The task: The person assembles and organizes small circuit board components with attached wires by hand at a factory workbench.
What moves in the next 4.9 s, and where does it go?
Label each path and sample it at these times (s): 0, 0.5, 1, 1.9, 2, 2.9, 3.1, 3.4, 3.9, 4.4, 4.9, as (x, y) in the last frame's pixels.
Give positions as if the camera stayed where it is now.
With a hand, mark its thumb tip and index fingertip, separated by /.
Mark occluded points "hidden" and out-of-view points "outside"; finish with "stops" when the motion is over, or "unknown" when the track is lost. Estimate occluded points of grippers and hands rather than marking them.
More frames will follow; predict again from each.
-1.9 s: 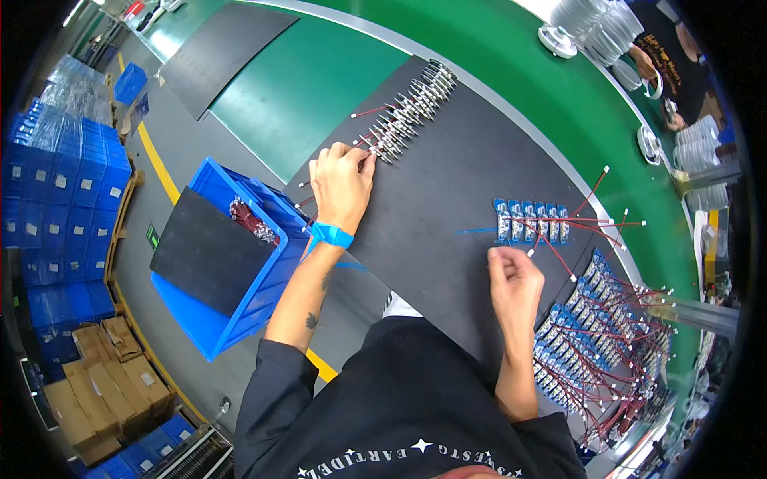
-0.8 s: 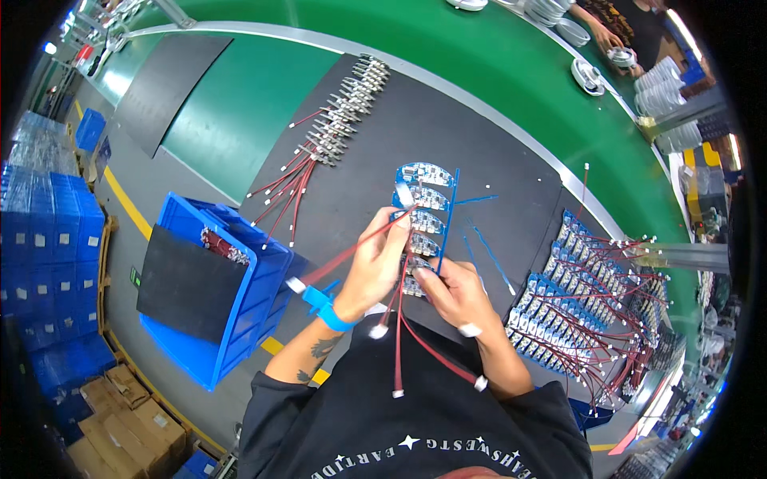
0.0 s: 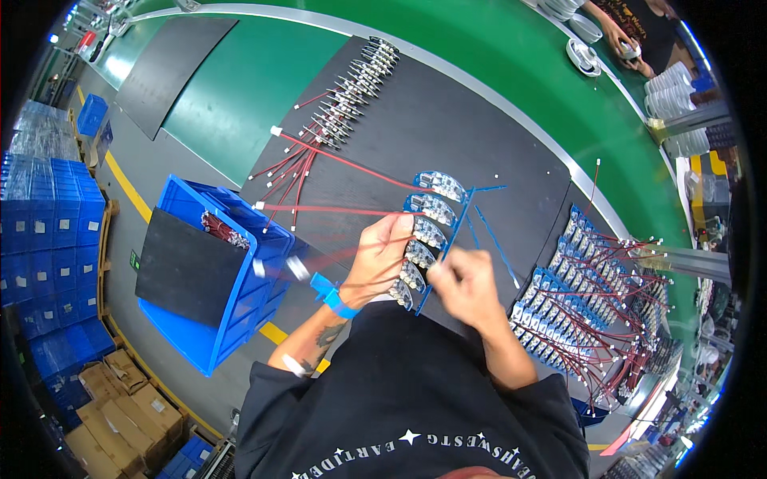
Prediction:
six-board circuit strip with red wires: (427, 237) (432, 215) (415, 194) (394, 228) (392, 228) (393, 235) (393, 231) (397, 219) (385, 224) (384, 231) (390, 221)
thin blue edge strip: (451, 239) (454, 244) (502, 205) (525, 268) (524, 268) (437, 325) (471, 270) (477, 259) (486, 239) stops
thin blue edge strip: (487, 188) (491, 187) (473, 175) (496, 178) stops
left hand: (410, 215)/(428, 224) (405, 190)/(419, 216) (403, 169)/(395, 186) (378, 255)/(389, 239) (375, 260)/(388, 243) (385, 234)/(388, 278) (405, 251)/(378, 254) (403, 248)/(379, 235) (393, 260)/(362, 218) (361, 279)/(348, 263) (383, 263)/(368, 245)
right hand: (429, 260)/(438, 281) (468, 204)/(443, 237) (521, 183)/(492, 200) (564, 246)/(525, 260) (561, 247)/(522, 262) (426, 289)/(428, 317) (471, 228)/(470, 251) (451, 217)/(460, 206) (403, 242)/(403, 230) (393, 267)/(396, 263) (417, 239)/(426, 236)

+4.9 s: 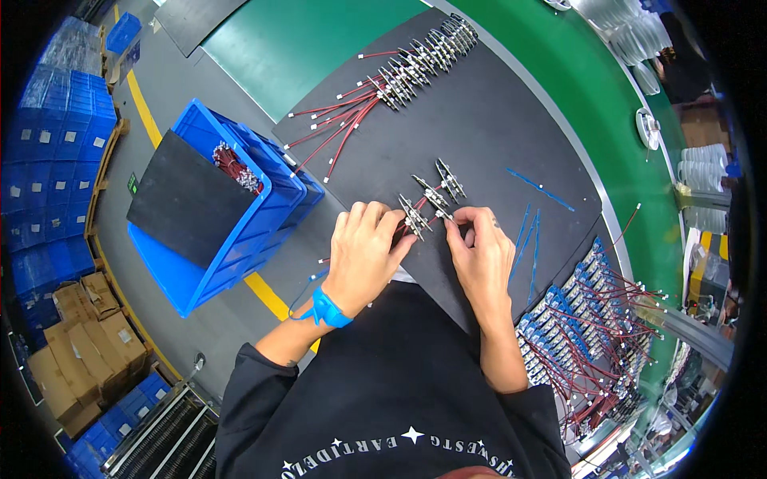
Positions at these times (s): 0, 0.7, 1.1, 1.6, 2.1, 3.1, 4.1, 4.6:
six-board circuit strip with red wires: (430, 200) (418, 199) (390, 206) (354, 119) stops
six-board circuit strip with red wires: hidden hidden hidden hidden (574, 316) (536, 297) (457, 240) (360, 231)
six-board circuit strip with red wires: hidden hidden hidden hidden (537, 345) (524, 333) (564, 220) (564, 220)
thin blue edge strip: hidden hidden hidden hidden (583, 304) (542, 279) (437, 205) hidden
left hand: (410, 241)/(401, 219) (400, 227)/(397, 216) (376, 234)/(376, 222) (341, 144)/(336, 137) (493, 271)/(507, 250) (499, 284)/(506, 280) (434, 198)/(452, 214) (318, 166)/(345, 202)
right hand: (452, 226)/(461, 226) (446, 197)/(449, 181) (415, 209)/(413, 191) (436, 140)/(437, 127) (479, 326)/(471, 314) (499, 349)/(492, 325) (517, 255)/(488, 246) (480, 184)/(484, 173)

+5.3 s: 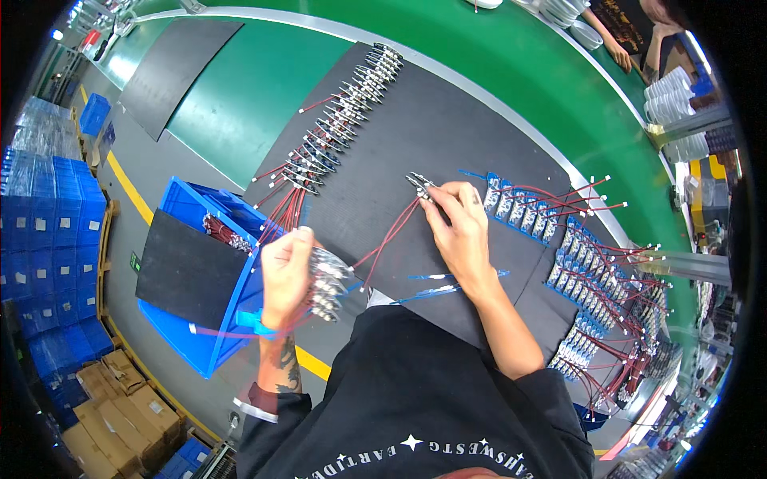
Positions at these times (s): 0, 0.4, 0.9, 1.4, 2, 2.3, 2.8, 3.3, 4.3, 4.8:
six-board circuit strip with red wires: (326, 281) (368, 290) (385, 271) (370, 263) (367, 258) (395, 297) (409, 208) (417, 209) (409, 167) (410, 162)
thin blue edge strip: hidden (386, 233) (393, 219) (346, 203) (317, 195) (380, 221) (325, 225) (505, 256) (511, 270) (511, 270)
left hand: (307, 228)/(324, 254) (357, 259)/(369, 270) (373, 265)/(381, 270) (348, 263)/(367, 257) (339, 253)/(357, 262) (380, 300)/(362, 326) (339, 258)/(335, 282) (395, 247)/(386, 237) (391, 186)/(380, 187) (390, 184)/(381, 183)
right hand: (428, 202)/(431, 188) (408, 261)/(398, 251) (404, 265)/(396, 247) (404, 244)/(400, 222) (397, 252)/(397, 227) (403, 295)/(393, 285) (400, 234)/(402, 220) (505, 274)/(518, 261) (394, 268)/(395, 262) (357, 282)/(354, 253)

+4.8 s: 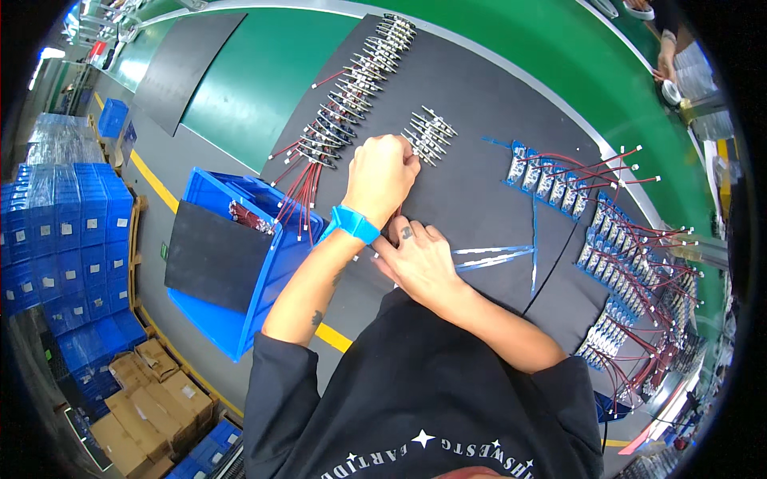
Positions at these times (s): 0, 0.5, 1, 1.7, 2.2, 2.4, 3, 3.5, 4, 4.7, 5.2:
six-board circuit strip with red wires: (429, 135) (438, 74) (435, 49) stops
six-board circuit strip with red wires: (546, 181) (546, 181) (545, 178) (554, 167) (489, 179) (489, 194) (488, 210) (477, 214) (442, 181) (446, 188) (438, 201)
thin blue edge strip: hidden hidden hidden hidden (503, 200) (514, 206) (512, 218) (500, 234) (510, 229) (548, 221) (551, 234)
thin blue edge strip: hidden hidden hidden hidden (549, 164) (549, 158) (545, 158) (530, 154) (524, 153) stops
left hand: (412, 159)/(403, 158) (423, 94)/(415, 97) (422, 65)/(415, 66) (441, 66)/(423, 65) (489, 145)/(499, 142) (473, 156)/(482, 148) (473, 175)/(494, 207) (456, 185)/(476, 218) (431, 139)/(442, 161) (445, 179)/(436, 180) (443, 212)/(430, 201)
right hand: (381, 261)/(377, 232) (401, 244)/(414, 200) (529, 187)/(550, 172) (556, 173)/(541, 176) (538, 218)/(544, 211) (489, 227)/(484, 248) (473, 262)/(465, 279) (499, 214)/(488, 246) (525, 211)/(493, 231) (563, 205)/(532, 219) (573, 214)/(542, 224)

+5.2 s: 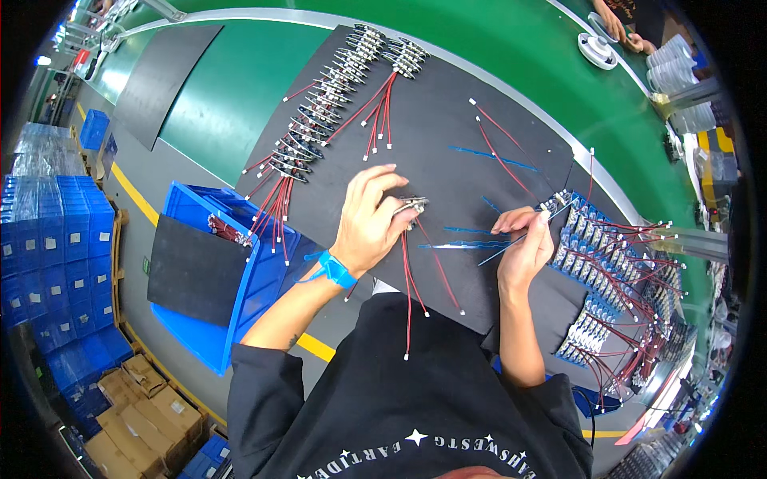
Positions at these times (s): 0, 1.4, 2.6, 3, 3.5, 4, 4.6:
six-board circuit strip with red wires: (410, 208) (409, 225) stops
thin blue edge strip: (515, 226) (515, 226) (515, 226) (515, 226) (508, 198) (500, 187) (519, 218)
thin blue edge strip: (525, 236) (523, 234) (459, 303) (458, 309) (504, 233) (515, 227) (507, 211)
thin blue edge strip: (494, 158) (494, 158) (494, 158) (494, 158) (479, 164) (486, 166) (488, 166)
left hand: (415, 219)/(402, 209) (397, 262)/(417, 236) (408, 249)/(427, 279) (396, 263)/(421, 300) (346, 243)/(370, 274) (362, 246)/(385, 268) (367, 249)/(385, 269)
right hand: (547, 216)/(516, 227) (539, 217)/(507, 230) (449, 269)/(447, 286) (456, 259)/(452, 288) (495, 197)/(515, 167) (496, 154)/(503, 152) (547, 146)/(553, 149)

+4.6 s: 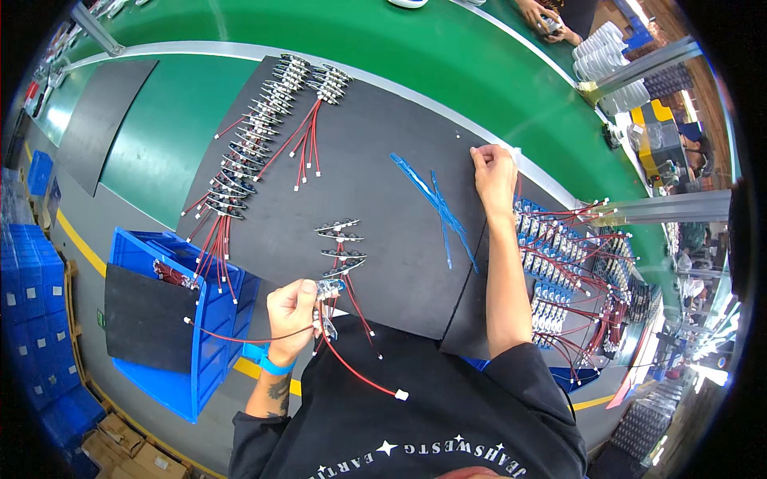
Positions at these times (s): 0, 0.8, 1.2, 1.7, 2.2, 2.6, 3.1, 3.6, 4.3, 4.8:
six-board circuit strip with red wires: (340, 247) (340, 247) (340, 247) (341, 255) (342, 254) (342, 260) (327, 271) (317, 121) (318, 115) (318, 115)
twelve-board circuit panel with red wires: (539, 242) (539, 242) (539, 242) (539, 242) (539, 242) (539, 242) (539, 242) (539, 242) (539, 242) (508, 253)
left hand: (309, 278)/(330, 296) (328, 297)/(331, 296) (369, 317)/(369, 304) (284, 331)/(287, 313) (344, 283)/(332, 285) (359, 293)/(340, 286) (322, 299)/(316, 289) (311, 146)/(306, 140) (365, 186)/(360, 176) (458, 208)/(468, 229)
right hand: (475, 152)/(481, 153) (475, 366)/(478, 360) (398, 321)/(396, 292) (360, 282)/(358, 274) (358, 238)/(353, 215) (359, 245)/(355, 225) (355, 268)/(347, 249) (339, 110)/(334, 98) (505, 245)/(528, 237) (497, 268)/(503, 260)

